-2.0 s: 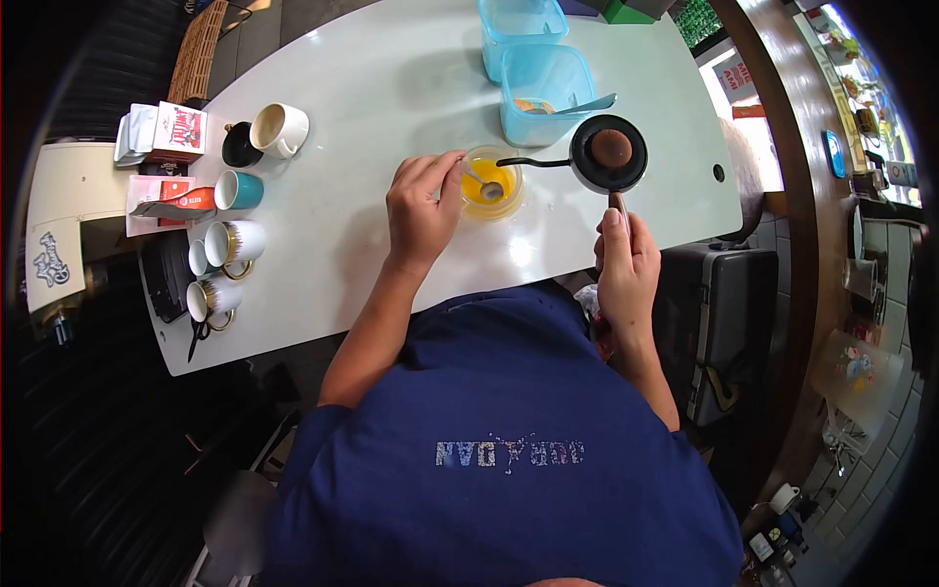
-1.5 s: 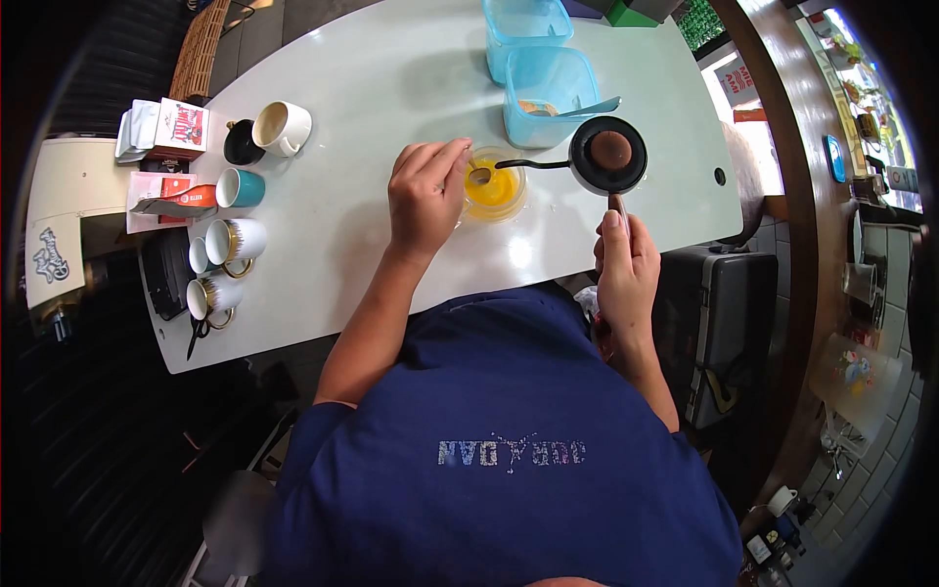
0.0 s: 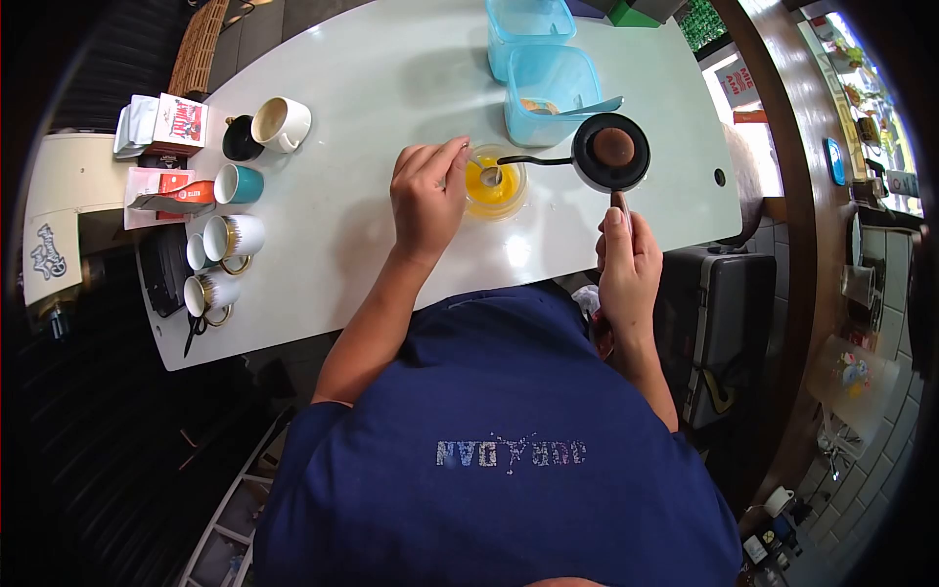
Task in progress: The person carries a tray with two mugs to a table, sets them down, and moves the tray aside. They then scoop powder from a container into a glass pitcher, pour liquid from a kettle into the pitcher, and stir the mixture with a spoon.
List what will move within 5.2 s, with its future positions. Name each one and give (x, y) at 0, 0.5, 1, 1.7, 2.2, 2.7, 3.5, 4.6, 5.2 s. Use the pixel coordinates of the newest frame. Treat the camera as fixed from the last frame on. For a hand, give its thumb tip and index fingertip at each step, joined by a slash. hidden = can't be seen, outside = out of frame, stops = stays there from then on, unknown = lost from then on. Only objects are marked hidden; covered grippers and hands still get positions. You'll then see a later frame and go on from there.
black gooseneck kettle with wooden handle: (610, 153) (614, 153) (616, 153) (617, 152) (614, 151) (616, 152) (617, 157) (632, 179) (621, 168)
metal stirring spoon: (481, 170) (478, 168) (482, 180) (485, 177) (491, 171) (486, 160) (494, 169) (487, 168) (501, 174)
left hand: (465, 148)/(465, 139) (466, 149)/(466, 140) (469, 155)/(471, 145) (472, 153)/(472, 144) (476, 147)/(475, 138) (472, 141)/(472, 132) (479, 146)/(478, 136) (474, 155)/(464, 135) (452, 180)/(450, 192)
right hand: (616, 206)/(601, 227) (620, 207)/(605, 226) (620, 207)/(604, 226) (619, 206)/(604, 224) (617, 206)/(604, 222) (619, 208)/(606, 224) (620, 210)/(606, 228) (648, 215)/(634, 229) (639, 200)/(628, 217)

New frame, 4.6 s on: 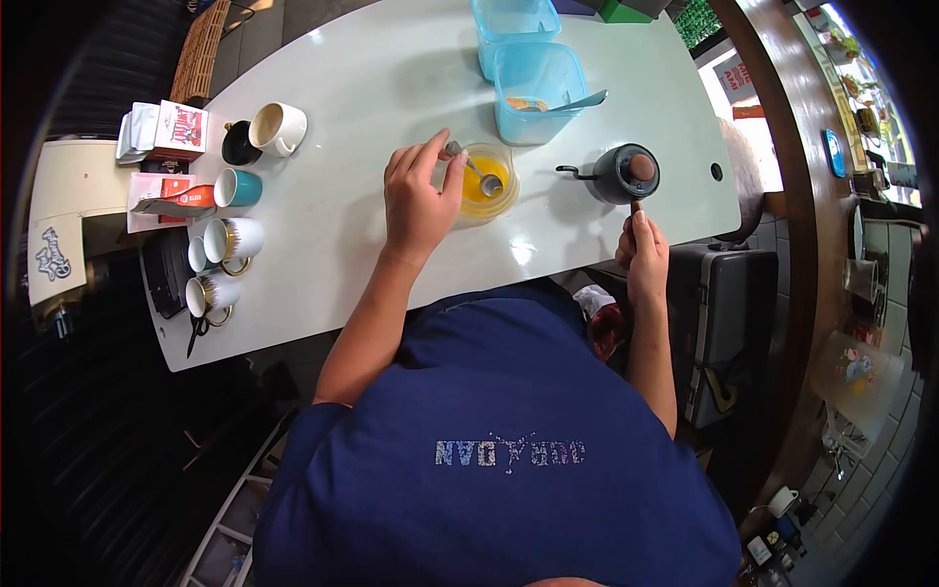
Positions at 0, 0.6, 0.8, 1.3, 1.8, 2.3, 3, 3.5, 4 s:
black gooseneck kettle with wooden handle: (624, 175) (613, 164) stops
clear glass pitcher: (481, 182) (484, 182) (483, 182) (483, 182) (480, 205) (447, 226) stops
metal stirring spoon: (472, 166) (487, 172) (487, 172) (487, 172) (487, 172) (462, 229) (444, 217) (439, 223) (453, 215)
left hand: (461, 154)/(452, 135) (442, 180)/(441, 191) (442, 184)/(446, 200) (447, 195)/(450, 228) (449, 222)/(437, 242) (409, 244)/(417, 254) (411, 234)/(429, 248) (406, 232)/(418, 262) (409, 235)/(416, 268)
right hand: (640, 210)/(627, 225) (632, 196)/(621, 213) (631, 195)/(620, 212) (646, 189)/(629, 194) (537, 211)/(551, 176) (473, 210)/(477, 193) (461, 222)/(459, 207) (457, 221)/(452, 209) (467, 215)/(461, 201)

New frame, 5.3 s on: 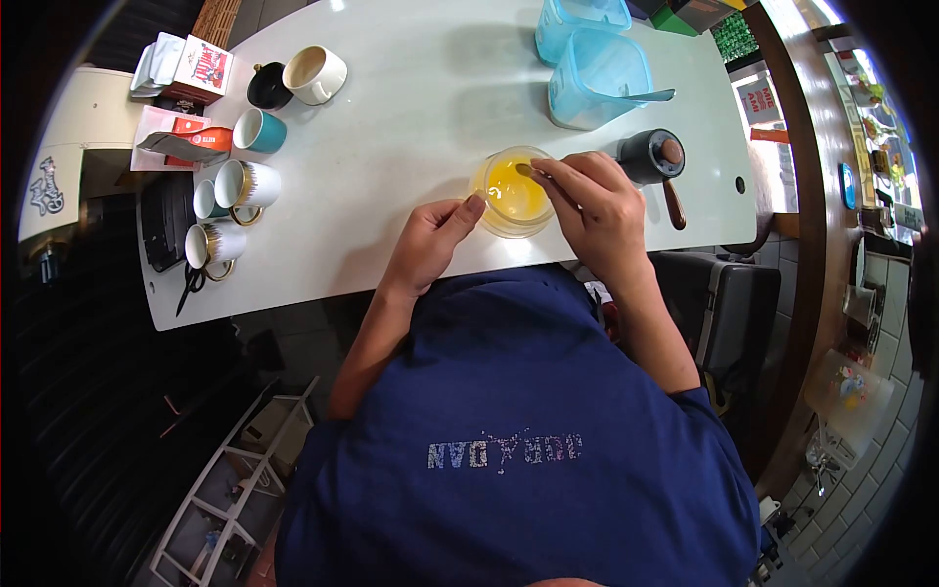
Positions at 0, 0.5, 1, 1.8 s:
metal stirring spoon: (533, 172) (528, 179) (525, 180) (504, 175)
right hand: (547, 179)/(541, 161) (538, 186)/(534, 169) (536, 188)/(531, 171) (523, 189)/(519, 169)

